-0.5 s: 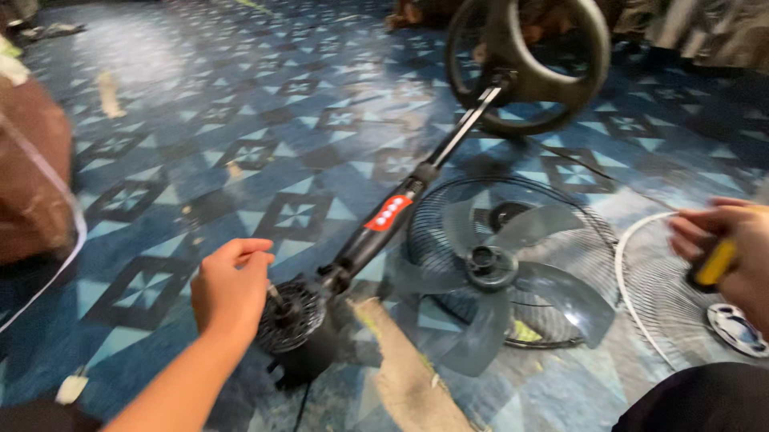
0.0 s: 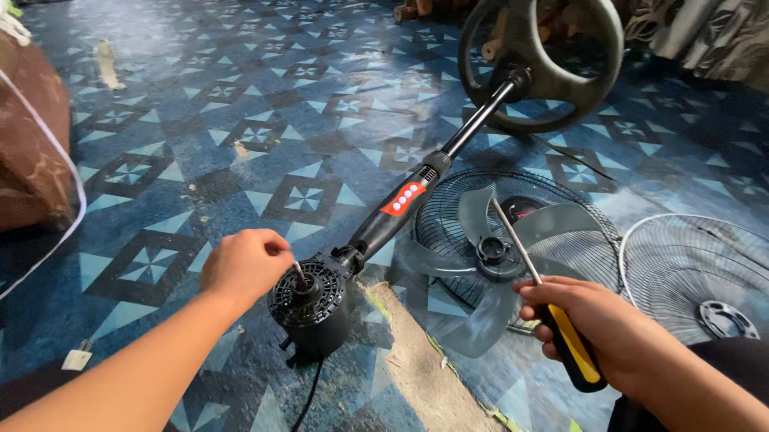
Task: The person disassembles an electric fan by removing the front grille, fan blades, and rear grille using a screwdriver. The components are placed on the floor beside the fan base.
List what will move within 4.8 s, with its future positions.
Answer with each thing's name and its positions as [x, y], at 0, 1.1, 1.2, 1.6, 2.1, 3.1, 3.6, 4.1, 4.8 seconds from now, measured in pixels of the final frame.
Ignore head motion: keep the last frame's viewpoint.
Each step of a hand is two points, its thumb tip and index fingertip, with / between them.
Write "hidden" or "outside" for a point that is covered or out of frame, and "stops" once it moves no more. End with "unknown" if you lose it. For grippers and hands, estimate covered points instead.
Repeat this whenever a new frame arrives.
yellow and black screwdriver: [547, 302] [369, 298] [379, 300] [419, 239] [374, 255] [458, 245] [463, 239] [441, 270] [448, 257]
translucent grey fan blade: [497, 257] [497, 257] [497, 257] [497, 257] [497, 257] [493, 273] [490, 273] [479, 269] [486, 254]
black plastic lock ring: [491, 250] [491, 250] [491, 250] [491, 250] [491, 250] [465, 260] [495, 266] [483, 263] [491, 247]
left hand: [285, 255]/[281, 250] [257, 279]/[256, 284] [257, 276]/[255, 280] [293, 236]/[301, 245] [384, 229]/[392, 259] [471, 274]/[457, 252] [486, 261]/[462, 244] [465, 270]/[442, 259] [470, 255]/[447, 247]
right hand: [525, 288]/[513, 294] [389, 310]/[386, 292] [398, 304]/[394, 288] [426, 241]/[417, 241] [416, 256]/[401, 267] [497, 328]/[490, 322] [514, 329]/[505, 323] [525, 309]/[516, 308] [542, 296]/[554, 305]

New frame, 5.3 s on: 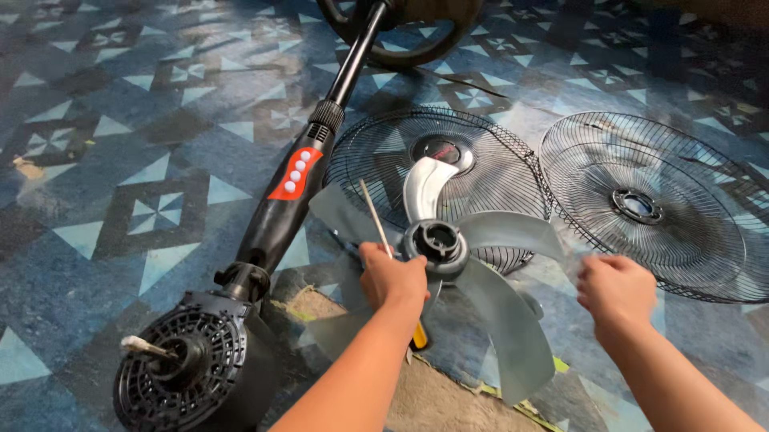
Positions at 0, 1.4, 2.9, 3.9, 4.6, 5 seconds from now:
yellow and black screwdriver: [395, 266] [410, 244] [381, 252] [238, 336] [302, 298] [306, 310]
translucent grey fan blade: [434, 250] [454, 229] [447, 147] [407, 236] stops
black plastic lock ring: [439, 240] [458, 223] [446, 140] [418, 206] hidden hidden
black blade cap nut: hidden [459, 208] [444, 128] [413, 190] hidden hidden
left hand: [421, 258]/[386, 253] [436, 237]/[405, 231] [388, 219]/[394, 229] [202, 297]/[223, 302] [143, 400]/[112, 398] [140, 412]/[112, 419]
right hand: [583, 263]/[578, 262] [541, 234]/[549, 246] [503, 169]/[512, 178] [219, 384]/[239, 328] [333, 285]/[332, 262] [334, 289]/[334, 264]

